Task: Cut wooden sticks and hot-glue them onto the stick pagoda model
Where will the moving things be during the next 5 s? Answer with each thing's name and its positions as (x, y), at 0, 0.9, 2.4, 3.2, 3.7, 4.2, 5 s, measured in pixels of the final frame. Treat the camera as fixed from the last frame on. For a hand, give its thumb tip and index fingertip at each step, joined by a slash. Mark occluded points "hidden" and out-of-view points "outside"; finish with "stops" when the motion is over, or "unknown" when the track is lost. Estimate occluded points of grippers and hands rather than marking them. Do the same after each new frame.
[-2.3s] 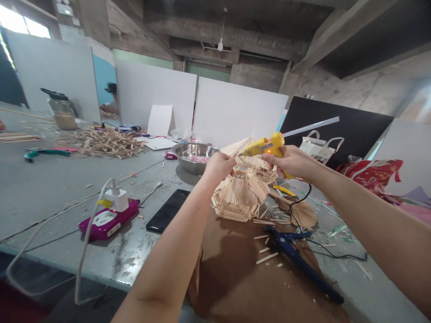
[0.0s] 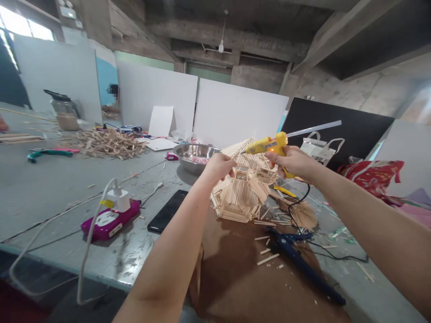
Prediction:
yellow hot glue gun: (274, 144) (276, 144) (274, 144) (314, 159) (332, 200) (344, 228) (334, 225)
left hand: (235, 165)/(237, 169) (237, 162)/(235, 167) (237, 162)/(235, 166) (233, 158)/(234, 166) (221, 137)/(225, 154) (235, 162)/(236, 166) (268, 236)/(268, 237)
right hand: (264, 156)/(270, 162) (265, 155)/(270, 162) (263, 155)/(268, 161) (305, 165)/(301, 175) unknown

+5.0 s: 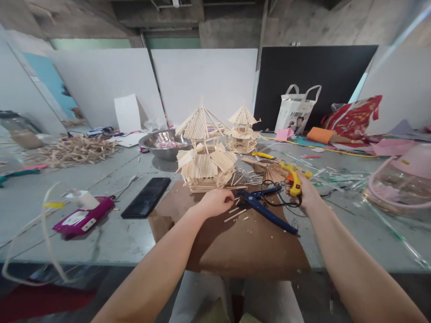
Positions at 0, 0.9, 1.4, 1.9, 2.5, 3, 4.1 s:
yellow hot glue gun: (293, 178) (294, 178) (313, 173) (304, 177) (294, 182) stops
thin wooden stick: (234, 209) (229, 205) (226, 200) stops
left hand: (231, 202)/(234, 202) (219, 211)/(222, 211) (218, 206)/(219, 207) (219, 205)/(220, 206) (220, 205)/(221, 206) (220, 205)/(221, 206) (223, 206)/(220, 205)
right hand: (297, 171)/(289, 176) (297, 172)/(290, 175) (319, 170)/(309, 171) unknown

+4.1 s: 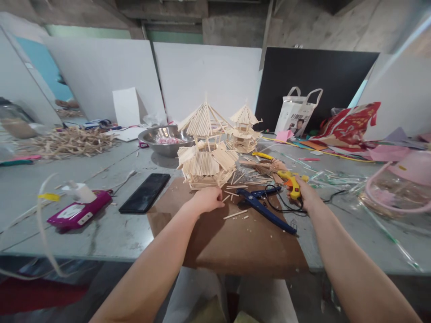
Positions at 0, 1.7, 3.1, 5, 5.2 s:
thin wooden stick: (226, 198) (232, 190) (187, 142) stops
left hand: (223, 205)/(220, 203) (223, 195)/(224, 193) (186, 138)/(189, 141) (187, 137)/(189, 141) (184, 140)/(185, 143)

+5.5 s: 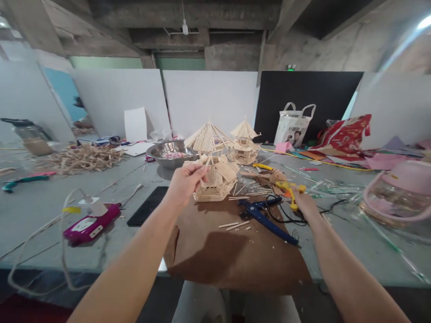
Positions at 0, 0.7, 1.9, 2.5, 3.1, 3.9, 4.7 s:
blue-handled cutter: (259, 212) (259, 208) hidden (270, 193) (257, 204) stops
thin wooden stick: (208, 163) (236, 188) (243, 192) (244, 192) (244, 197) stops
left hand: (208, 169)/(209, 172) (235, 191)/(235, 199) (245, 196)/(246, 198) (243, 195)/(245, 199) (246, 200)/(242, 207) (245, 202)/(241, 209) (242, 205)/(242, 214)
right hand: (292, 187)/(290, 198) (254, 220)/(263, 217) unknown

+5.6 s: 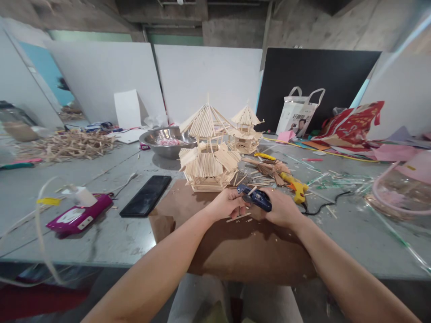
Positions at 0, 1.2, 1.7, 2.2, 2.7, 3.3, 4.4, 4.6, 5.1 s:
blue-handled cutter: (257, 197) (258, 198) (258, 198) (255, 195) (263, 206) (262, 205) (268, 182) (264, 183) (256, 169)
thin wooden stick: (248, 194) (248, 194) (249, 194) (246, 191) (244, 192) (243, 192) (238, 188) stops
left hand: (250, 199)/(246, 209) (250, 200)/(246, 211) (250, 200)/(245, 210) (248, 194)/(245, 205) (243, 193)/(237, 203) (242, 196)/(239, 201) (230, 194)/(231, 196) (232, 194)/(232, 197) (237, 197)/(236, 200)
right hand: (263, 209)/(257, 194) (262, 210)/(257, 195) (262, 210)/(257, 197) (263, 206)/(259, 198) (255, 193)/(273, 216) (254, 193)/(271, 216) (263, 182)/(276, 179) (261, 183)/(275, 179) (252, 169)/(258, 171)

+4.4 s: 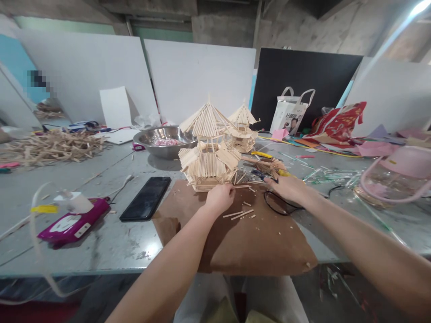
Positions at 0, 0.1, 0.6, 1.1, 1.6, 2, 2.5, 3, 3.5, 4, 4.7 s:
blue-handled cutter: (269, 179) (265, 180) (256, 167) (247, 172) (247, 178) stops
thin wooden stick: (240, 187) (241, 186) (242, 186) (236, 184) (238, 186) (241, 186) (243, 189) (187, 141) (189, 136) stops
left hand: (232, 192)/(233, 195) (234, 192)/(234, 195) (239, 195)/(238, 198) (238, 185)/(237, 196) (238, 186)/(236, 193) (241, 189)/(241, 189) (242, 193)/(243, 193) (187, 139)/(187, 146) (190, 134)/(188, 139) stops
right hand: (264, 179)/(275, 176) (262, 180)/(274, 177) (251, 168)/(257, 169) (235, 173)/(245, 171) (252, 190)/(253, 192) (255, 184)/(255, 187) (246, 189)/(244, 193) (248, 187)/(246, 188) (247, 190)/(246, 193) (247, 190)/(245, 194) (249, 187)/(247, 191)

